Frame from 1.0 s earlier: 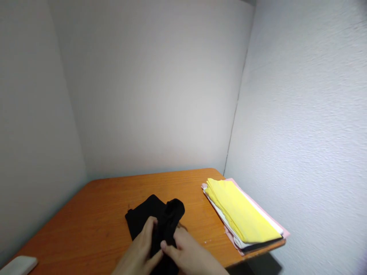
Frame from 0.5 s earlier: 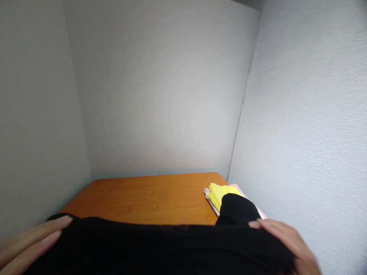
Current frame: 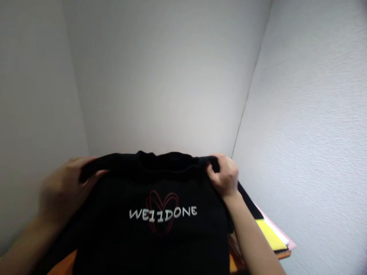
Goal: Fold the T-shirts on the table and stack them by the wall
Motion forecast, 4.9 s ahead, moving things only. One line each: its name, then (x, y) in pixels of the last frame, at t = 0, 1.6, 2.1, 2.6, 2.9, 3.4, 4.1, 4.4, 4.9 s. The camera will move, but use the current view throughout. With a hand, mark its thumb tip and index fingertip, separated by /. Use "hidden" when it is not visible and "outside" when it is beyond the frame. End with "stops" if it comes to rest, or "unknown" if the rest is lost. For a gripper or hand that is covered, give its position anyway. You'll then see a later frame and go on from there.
black T-shirt with heart print: (158, 222) (150, 230) (150, 230) (155, 219) (155, 230) (155, 230) (155, 230) (151, 232) (155, 235)
left hand: (104, 172)/(97, 158) (142, 246)/(148, 219) unknown
right hand: (208, 163)/(208, 159) (171, 231)/(177, 210) (157, 223)/(163, 204) (163, 208)/(168, 194) (167, 194)/(170, 187) unknown

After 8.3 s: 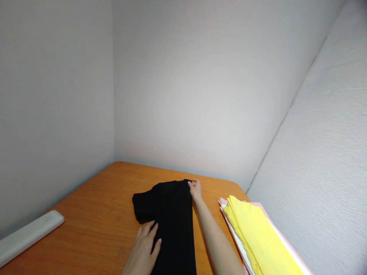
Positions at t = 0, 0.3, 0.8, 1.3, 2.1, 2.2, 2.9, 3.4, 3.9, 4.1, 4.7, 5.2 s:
black T-shirt with heart print: (172, 222) (172, 222) (170, 225) (170, 225) (167, 217) (166, 216) (167, 219) (169, 218) (171, 219) (170, 221) (172, 224) (173, 223)
left hand: (157, 237)/(158, 225) (159, 212)/(162, 208) (168, 199)/(167, 186) unknown

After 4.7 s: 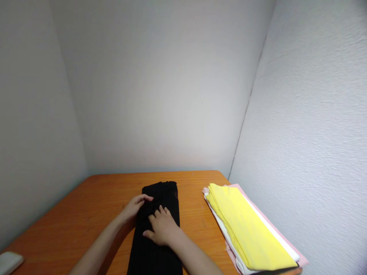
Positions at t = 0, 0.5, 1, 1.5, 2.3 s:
left hand: (148, 201)/(151, 200) (148, 207)/(154, 200) (148, 213)/(154, 200) (150, 213)/(154, 200) (136, 270)/(147, 237)
right hand: (141, 233)/(150, 216) (127, 265)/(136, 229) (139, 239)/(143, 222) (139, 259)/(148, 222) outside/(168, 261)

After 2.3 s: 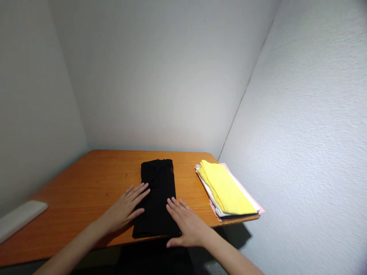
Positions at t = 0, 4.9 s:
black T-shirt with heart print: (157, 195) (223, 190)
right hand: (168, 245)/(166, 207) (236, 191)/(243, 190)

